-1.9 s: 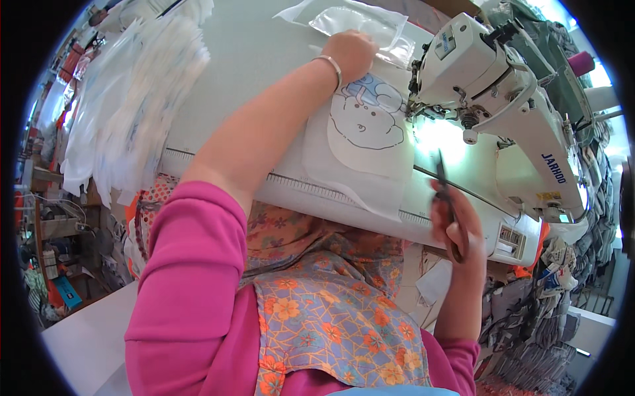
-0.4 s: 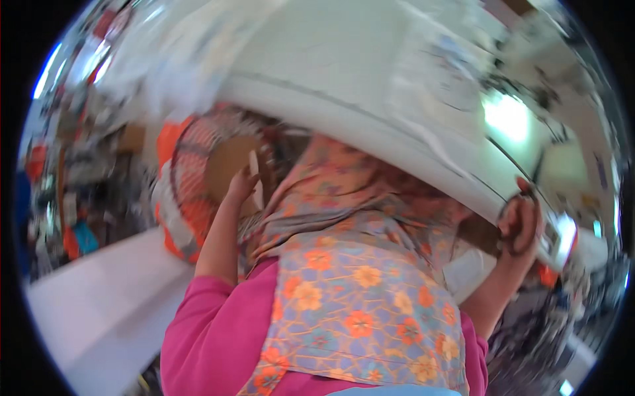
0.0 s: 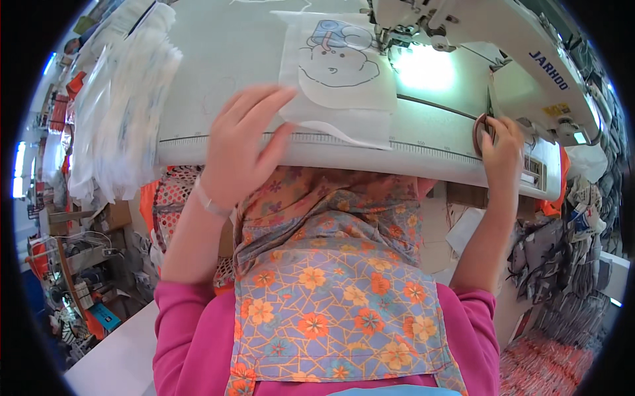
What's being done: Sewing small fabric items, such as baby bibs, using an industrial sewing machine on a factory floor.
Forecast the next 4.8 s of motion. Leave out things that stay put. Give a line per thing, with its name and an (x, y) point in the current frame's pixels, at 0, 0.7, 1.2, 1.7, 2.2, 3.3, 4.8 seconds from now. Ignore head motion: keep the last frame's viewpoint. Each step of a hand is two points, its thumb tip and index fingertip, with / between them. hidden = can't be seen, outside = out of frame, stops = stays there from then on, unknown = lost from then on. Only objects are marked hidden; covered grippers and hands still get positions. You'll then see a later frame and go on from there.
white bib with cartoon print: (339, 67) (339, 68) (339, 68) (339, 62) (337, 60) (332, 23) (312, 61)
left hand: (276, 130)/(279, 98) (365, 93)/(374, 73) (365, 78)/(373, 70) (366, 101)/(375, 85) (365, 122)/(372, 97) (360, 68)/(370, 59) (340, 69)/(335, 64)
right hand: (485, 131)/(490, 115) (396, 97)/(387, 87) (394, 136)/(383, 121) (401, 148)/(390, 135) (398, 124)/(387, 104) (395, 96)/(383, 71) (406, 83)/(397, 68)

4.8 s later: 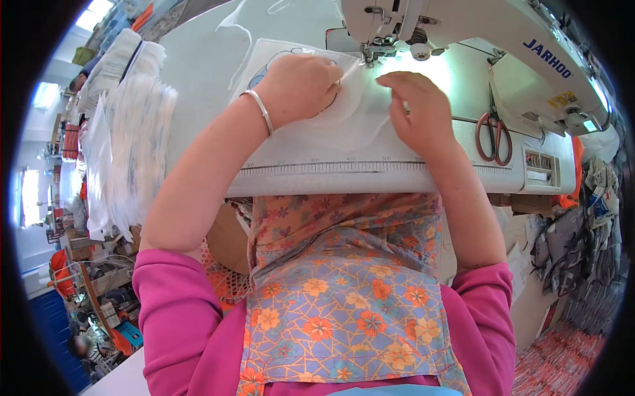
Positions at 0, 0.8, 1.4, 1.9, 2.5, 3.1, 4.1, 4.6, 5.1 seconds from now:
white bib with cartoon print: (303, 84) (298, 87) (296, 78) (304, 77) (304, 71) (298, 71) (330, 111) (328, 97) (321, 65)
left hand: (330, 89)/(326, 84) (356, 105)/(361, 73) (315, 90)/(317, 63) (327, 75)/(332, 57) (336, 88)/(359, 74) (335, 87)/(354, 73) (365, 117)/(364, 81) (365, 119)/(364, 86) (355, 108)/(365, 92)
right hand: (398, 96)/(387, 81) (382, 102)/(374, 85) (379, 103)/(368, 83) (375, 112)/(364, 92) (378, 105)/(371, 83) (375, 105)/(369, 80) (391, 96)/(379, 78) (392, 105)/(377, 88) (393, 111)/(378, 95)

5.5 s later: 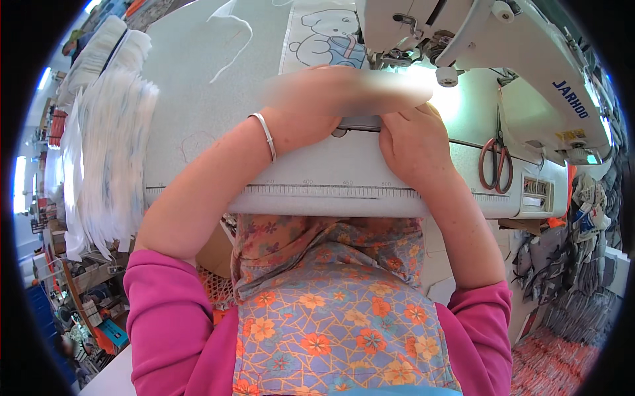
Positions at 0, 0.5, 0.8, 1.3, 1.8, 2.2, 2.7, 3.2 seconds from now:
white bib with cartoon print: (325, 48) (331, 42) (331, 41) (307, 65) (305, 113) (303, 77) (300, 47) (239, 55)
left hand: (344, 101)/(364, 89) (346, 95)/(362, 81) (349, 92)/(363, 77) (349, 96)/(357, 81) (358, 129)/(363, 96) (351, 126)/(364, 106) (355, 98)/(364, 79) (175, 186)/(157, 150)
right hand: (391, 123)/(379, 100) (389, 119)/(383, 94) (390, 116)/(387, 89) (391, 111)/(391, 85) (392, 122)/(379, 100) (394, 125)/(380, 104) (396, 115)/(384, 92) (400, 115)/(389, 100)

